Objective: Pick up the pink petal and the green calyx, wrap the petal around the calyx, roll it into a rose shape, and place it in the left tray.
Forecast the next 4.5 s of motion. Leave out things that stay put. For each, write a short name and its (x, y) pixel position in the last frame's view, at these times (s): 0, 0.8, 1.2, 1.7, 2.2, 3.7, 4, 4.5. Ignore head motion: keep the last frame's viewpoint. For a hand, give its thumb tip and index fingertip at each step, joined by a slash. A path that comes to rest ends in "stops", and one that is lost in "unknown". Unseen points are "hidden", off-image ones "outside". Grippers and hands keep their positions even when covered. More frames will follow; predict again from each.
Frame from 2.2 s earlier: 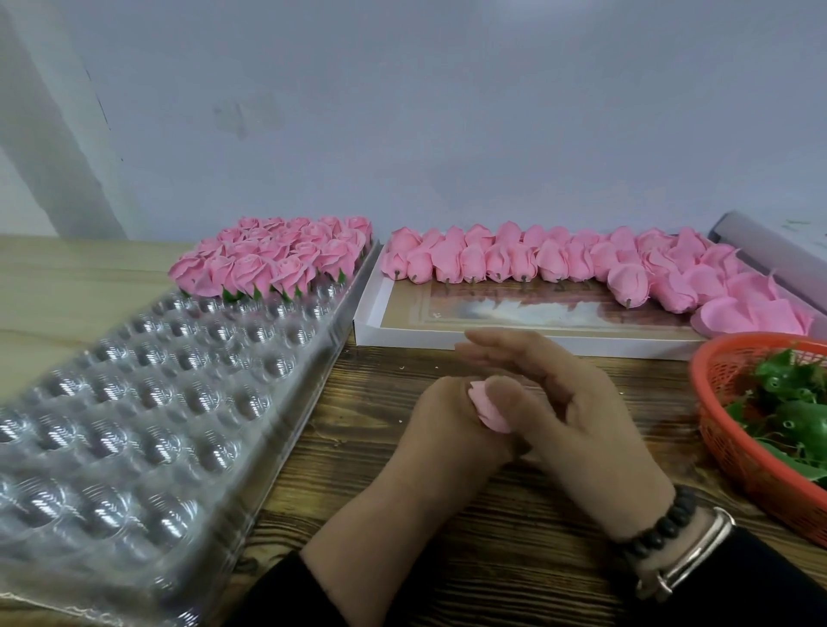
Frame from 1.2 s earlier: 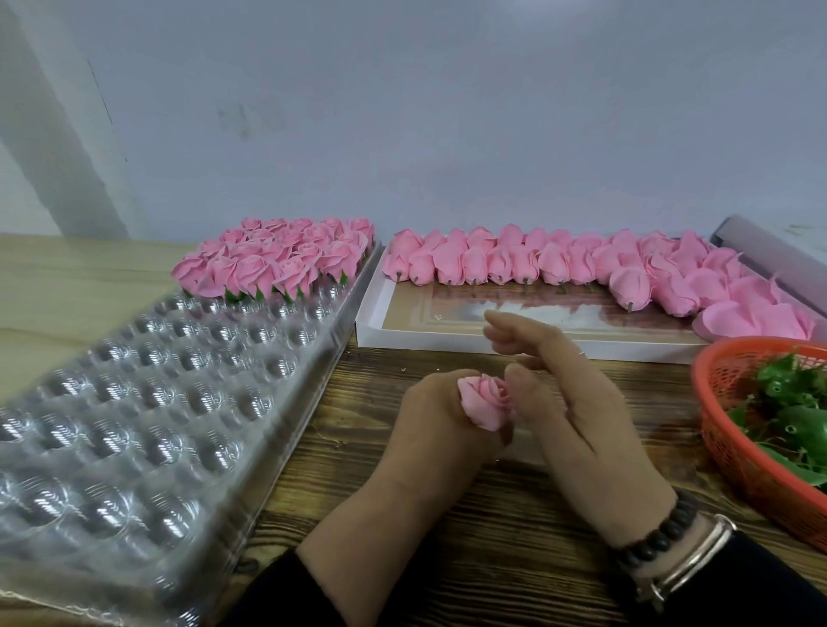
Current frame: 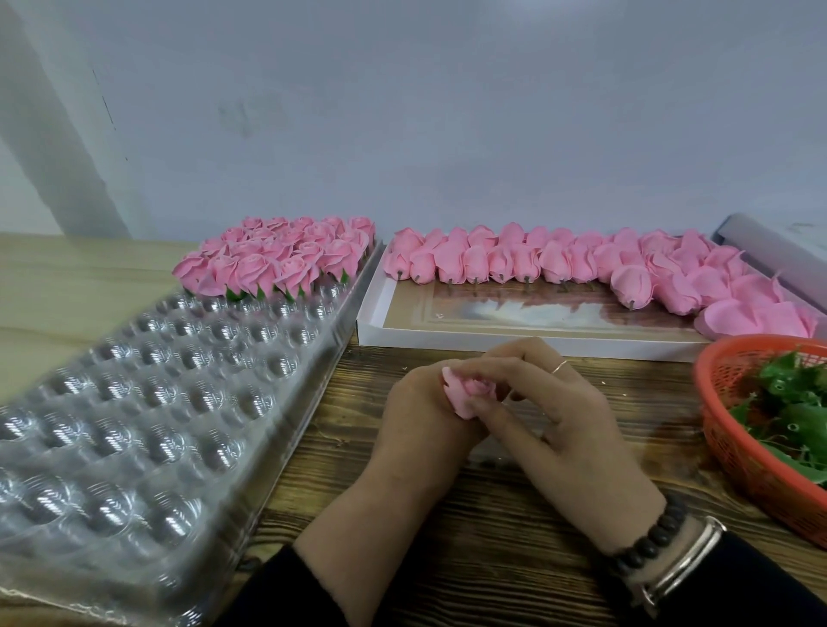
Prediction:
pink rose with green calyx: (469, 392) (499, 388) (500, 391) (415, 310) (329, 241) (340, 262) (339, 264) (330, 272)
left hand: (504, 396)/(507, 397) (516, 420)/(512, 349) (523, 416)/(521, 361) (445, 331)/(429, 307) (341, 260)/(325, 233) (338, 281)/(330, 269) (339, 281)/(326, 274) (321, 285)/(320, 242)
right hand: (463, 392)/(442, 371) (496, 382)/(486, 365) (487, 391)/(505, 331) (484, 386)/(493, 339) (488, 394)/(492, 340) (489, 397)/(487, 347) stops

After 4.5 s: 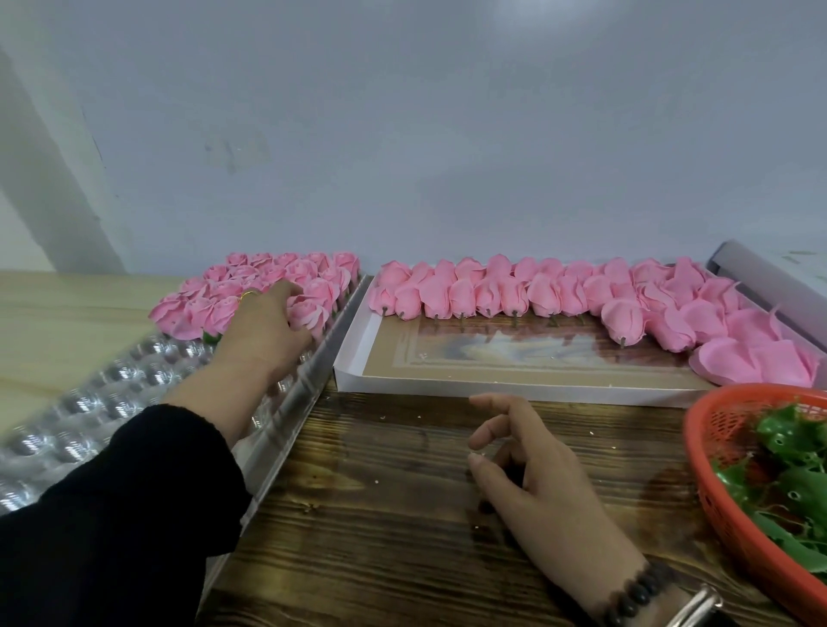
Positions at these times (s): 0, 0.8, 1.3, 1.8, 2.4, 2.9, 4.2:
pink petal rosebud: (623, 321) (623, 321) (623, 321) hidden hidden hidden (469, 417)
left hand: (299, 329)/(299, 284) (485, 415)/(487, 463) (482, 410)/(483, 456) (486, 409)/(469, 464) (489, 409)/(479, 453) (484, 391)/(495, 447) (531, 414)/(532, 413)
right hand: (464, 456)/(459, 408) (479, 456)/(462, 427) (495, 459)/(470, 415) (581, 317)/(582, 292) (589, 340)/(601, 329) (538, 285)/(543, 278) (459, 466)/(464, 431)

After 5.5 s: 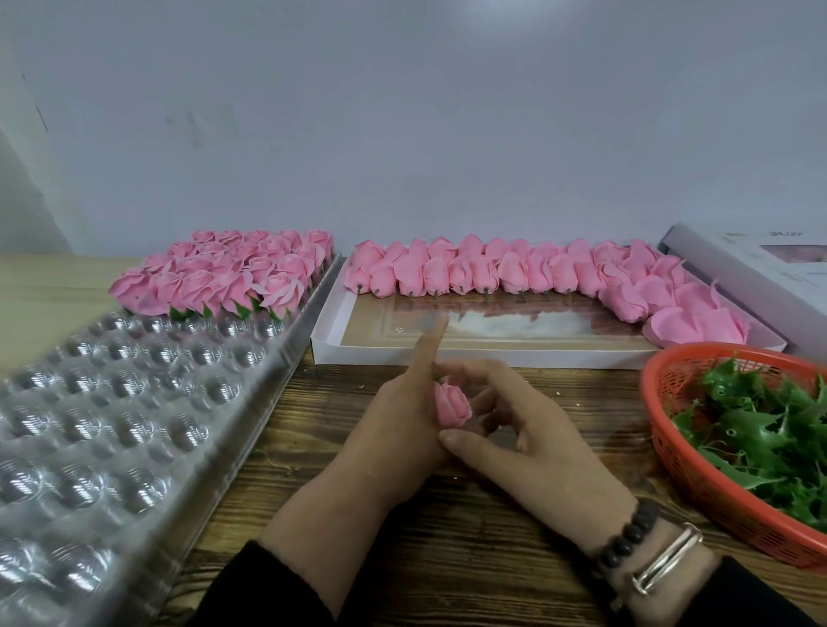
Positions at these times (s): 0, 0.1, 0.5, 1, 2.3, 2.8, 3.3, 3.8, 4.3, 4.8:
pink petal rosebud: (452, 403) (459, 409) (469, 402) (470, 397) hidden hidden hidden (498, 389) (438, 401) (456, 400)
green calyx: hidden hidden hidden hidden hidden hidden (551, 322) (384, 390) (395, 383) (413, 395)
left hand: (484, 418)/(455, 300) (488, 422)/(455, 296) (506, 444)/(474, 313) (467, 393)/(465, 387) unknown
right hand: (435, 438)/(430, 365) (437, 434)/(432, 380) (476, 389)/(476, 389) (434, 448)/(454, 339) unknown

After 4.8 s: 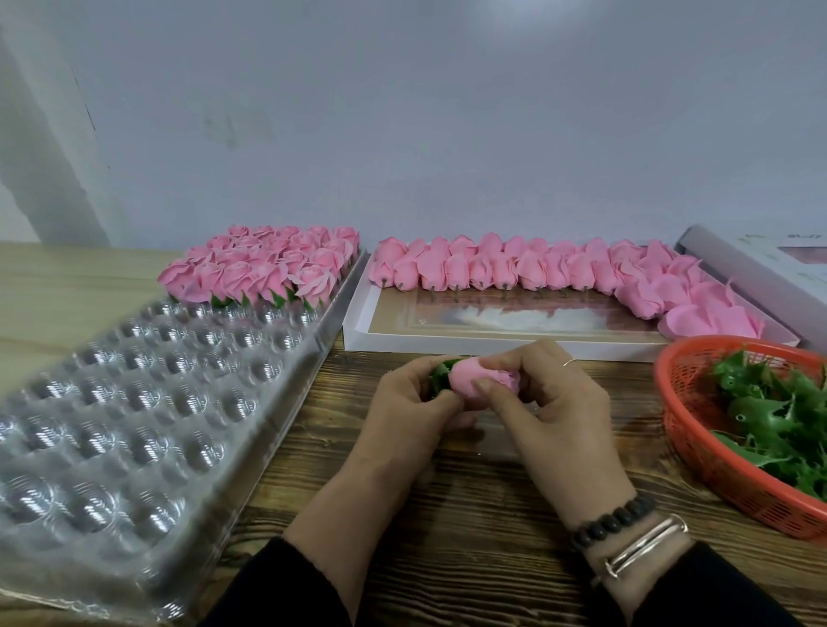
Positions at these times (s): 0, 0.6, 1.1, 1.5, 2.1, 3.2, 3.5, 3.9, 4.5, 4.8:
pink petal rosebud: (481, 381) (477, 386) (470, 403) (404, 362) (421, 368) (473, 402) (474, 393) (465, 408) (472, 412) (489, 400)
green calyx: (441, 378) (450, 387) (442, 391) (435, 394) (458, 395) (453, 407) (451, 409) hidden hidden hidden
left hand: (466, 397)/(479, 368) (476, 421)/(476, 388) (482, 418)/(501, 404) (460, 342)/(470, 337) (473, 351)/(492, 355) (504, 435)/(508, 380) (491, 430)/(477, 394) (487, 427)/(495, 410) (491, 396)/(506, 393) (502, 401)/(516, 398)
right hand: (474, 384)/(475, 374) (471, 388)/(467, 380) (444, 409)/(438, 395) (439, 421)/(449, 375) (431, 416)/(456, 375) (456, 406)/(465, 394) (473, 393)/(483, 383) (445, 411)/(450, 411) (455, 356)/(423, 367) (446, 382)/(421, 378)

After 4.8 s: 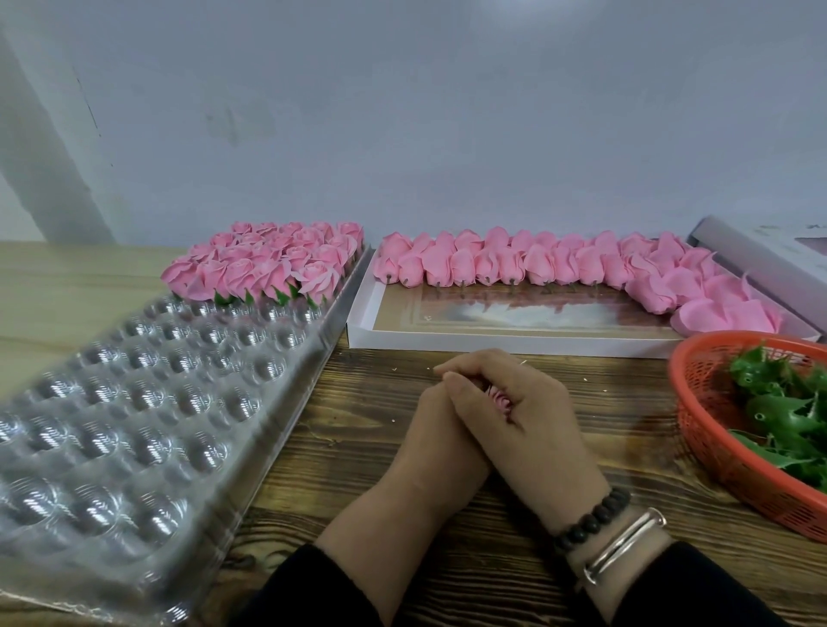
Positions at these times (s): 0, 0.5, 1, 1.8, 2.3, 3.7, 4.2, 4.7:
pink petal rosebud: (498, 399) (478, 389) (498, 390) (493, 391) (490, 391) hidden (508, 403) (462, 378)
left hand: (511, 400)/(525, 397) (510, 400)/(498, 414) (512, 395)/(531, 403) (506, 416)/(515, 374) (509, 399)/(516, 425) (524, 399)/(542, 400) (530, 414)/(543, 423) (526, 399)/(543, 386)
right hand: (453, 381)/(427, 377) (447, 423)/(443, 339) (462, 376)/(427, 348) (459, 377)/(423, 379) (458, 400)/(452, 332) (478, 368)/(442, 373) (460, 402)/(442, 340) (480, 369)/(443, 366)

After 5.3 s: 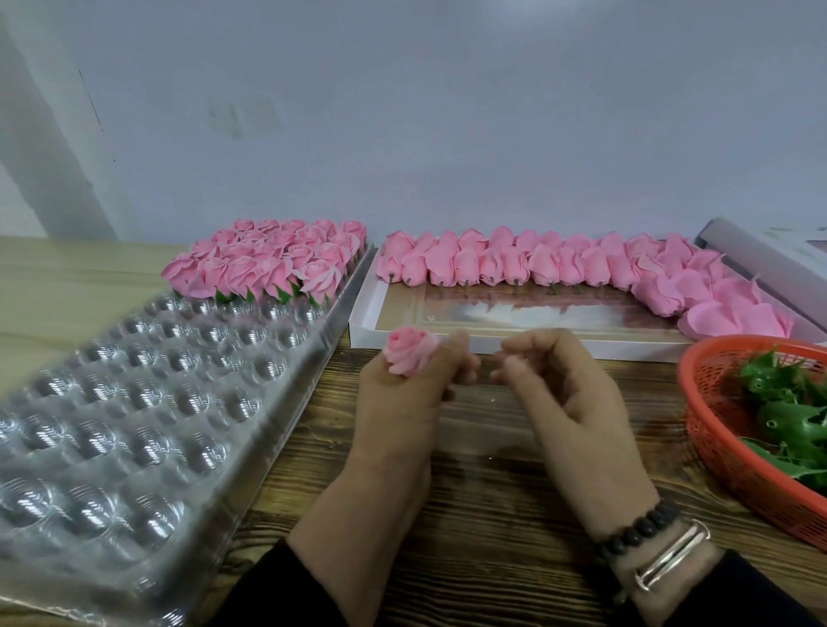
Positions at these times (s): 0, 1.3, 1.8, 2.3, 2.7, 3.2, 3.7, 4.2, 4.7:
pink petal rosebud: (411, 352) (470, 354) (460, 342) (182, 166) (145, 274) (155, 282) (167, 290) (162, 286) (175, 267)
green calyx: hidden hidden (499, 369) (222, 200) hidden hidden hidden hidden hidden
left hand: (481, 343)/(481, 364) (518, 383)/(473, 328) (505, 356)/(487, 343) (236, 185)/(208, 153) (173, 287)/(142, 266) (171, 302)/(151, 284) (177, 315)/(160, 298) (180, 289)/(143, 260) (465, 342)/(463, 351)
right hand: (498, 356)/(495, 352) (466, 403)/(491, 372) (477, 406)/(491, 350) (460, 430)/(464, 367) (458, 436)/(454, 375) (461, 441)/(451, 380) (458, 442)/(445, 383) (460, 431)/(446, 377) (475, 418)/(463, 406)

